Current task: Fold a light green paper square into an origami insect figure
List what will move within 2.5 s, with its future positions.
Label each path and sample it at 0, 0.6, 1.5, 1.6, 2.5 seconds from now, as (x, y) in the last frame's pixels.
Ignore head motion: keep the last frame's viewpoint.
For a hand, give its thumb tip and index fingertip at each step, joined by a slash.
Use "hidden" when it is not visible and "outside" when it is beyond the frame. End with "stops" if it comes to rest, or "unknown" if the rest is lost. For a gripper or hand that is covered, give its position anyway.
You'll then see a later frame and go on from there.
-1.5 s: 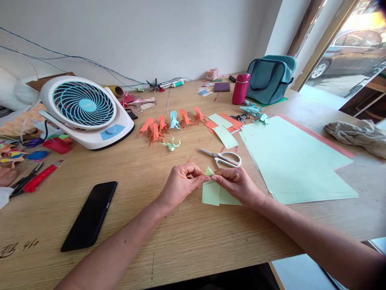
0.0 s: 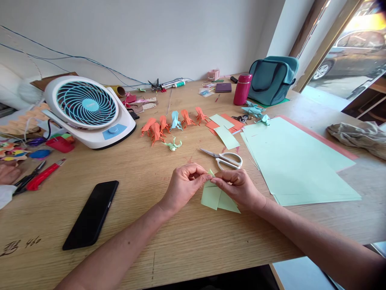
right hand: (212, 179)/(224, 190) (211, 180)/(225, 191) (209, 184)/(223, 194) (209, 183)/(223, 194) (215, 169)/(220, 178)

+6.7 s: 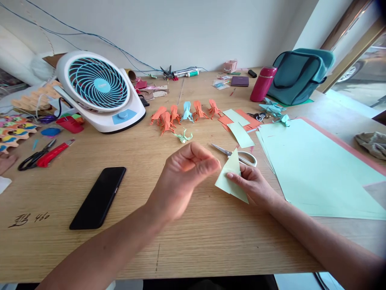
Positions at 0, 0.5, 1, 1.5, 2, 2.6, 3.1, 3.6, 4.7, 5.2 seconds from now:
light green folded paper: (232, 177) (235, 181) (230, 190) (227, 178) (216, 181) (217, 172) (215, 175) (217, 198) (213, 217) (224, 224)
left hand: (218, 162)/(205, 173) (226, 176)/(211, 187) (221, 178)/(206, 183) (219, 166)/(213, 176) (214, 163)/(204, 175) (210, 161)/(211, 162) (209, 164)/(208, 170) (211, 180)/(218, 183) (210, 193)/(215, 196) (212, 203)/(217, 209)
right hand: (227, 174)/(227, 180) (228, 174)/(231, 175) (246, 154)/(243, 167) (239, 160)/(239, 171) (229, 170)/(229, 179) (229, 169)/(231, 175) (224, 177)/(224, 179) (223, 184)/(222, 179) (223, 206)/(226, 209) (228, 210)/(226, 211)

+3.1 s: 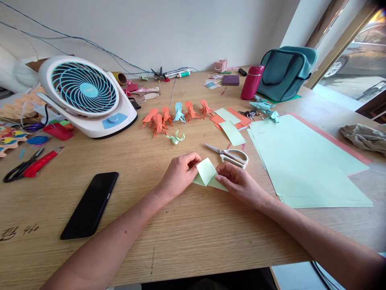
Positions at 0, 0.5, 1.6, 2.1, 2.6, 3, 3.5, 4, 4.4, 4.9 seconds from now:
light green folded paper: (207, 175) (210, 197) (206, 216) (217, 222) (218, 223) (219, 223) (219, 224) (222, 224) (224, 222) (218, 221)
left hand: (201, 164)/(200, 170) (203, 180)/(210, 182) (204, 193)/(208, 195) (206, 203)/(211, 208) (211, 229)/(213, 215) (217, 219)/(213, 213) (217, 213)/(215, 212) (210, 215)/(207, 211) (208, 214)/(207, 213) (191, 210)/(191, 214)
right hand: (215, 176)/(216, 178) (215, 183)/(213, 178) (216, 205)/(219, 207) (221, 208)/(220, 209) (228, 213)/(223, 217) (233, 208)/(235, 210) (224, 214)/(227, 211) (227, 213)/(235, 215) (223, 217)/(227, 212) (220, 219)/(230, 223)

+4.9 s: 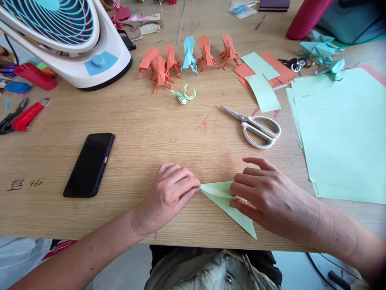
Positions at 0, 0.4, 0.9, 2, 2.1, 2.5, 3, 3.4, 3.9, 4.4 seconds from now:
left hand: (197, 186)/(198, 190) (191, 193)/(199, 194) (188, 202)/(201, 195) (198, 189)/(200, 194) (198, 188)/(200, 194) (199, 186)/(199, 192) (198, 186)/(199, 191) (198, 186)/(199, 191) (199, 186)/(200, 190) (191, 205)/(206, 192)
right hand: (231, 199)/(244, 204) (232, 195)/(240, 201) (232, 195)/(241, 203) (231, 190)/(241, 197) (231, 189)/(239, 195) (231, 184)/(238, 192) (231, 181)/(243, 193) (230, 182)/(241, 192) (229, 179)/(239, 191) (229, 180)/(238, 190)

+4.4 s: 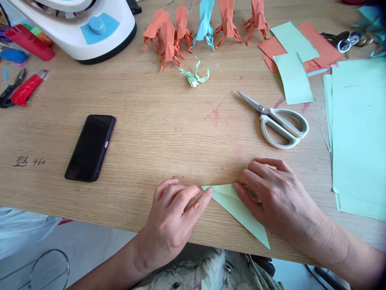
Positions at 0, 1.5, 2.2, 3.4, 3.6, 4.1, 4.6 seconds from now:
left hand: (193, 203)/(211, 191) (192, 205)/(209, 187) (198, 212)/(215, 192) (203, 213)/(219, 193) (204, 211)/(222, 194) (209, 216)/(222, 195) (213, 218)/(224, 195)
right hand: (238, 181)/(246, 192) (239, 181)/(247, 193) (239, 181)/(247, 192) (241, 180)/(248, 190) (242, 180)/(249, 190) (247, 178)/(251, 186) (248, 178)/(250, 185)

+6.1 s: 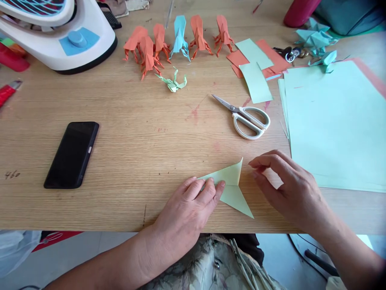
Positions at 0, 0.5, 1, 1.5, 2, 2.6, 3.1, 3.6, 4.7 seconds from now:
light green folded paper: (228, 185) (229, 182) (229, 182) (224, 173) (226, 152) (220, 151) (223, 149) (220, 150) (220, 168)
left hand: (206, 203)/(222, 183) (210, 198)/(233, 183) (210, 192)/(220, 185) (210, 176)/(206, 173) (218, 165)/(205, 166) (217, 157)/(207, 160) (227, 151)/(210, 157) (222, 152)/(209, 159) (218, 164)/(197, 168)
right hand: (258, 171)/(253, 169) (259, 180)/(255, 179) (239, 204)/(251, 209) (244, 197)/(251, 203) (221, 160)/(234, 165) (221, 150)/(230, 159) (225, 147)/(232, 159) (225, 147)/(230, 156) (245, 131)/(245, 142)

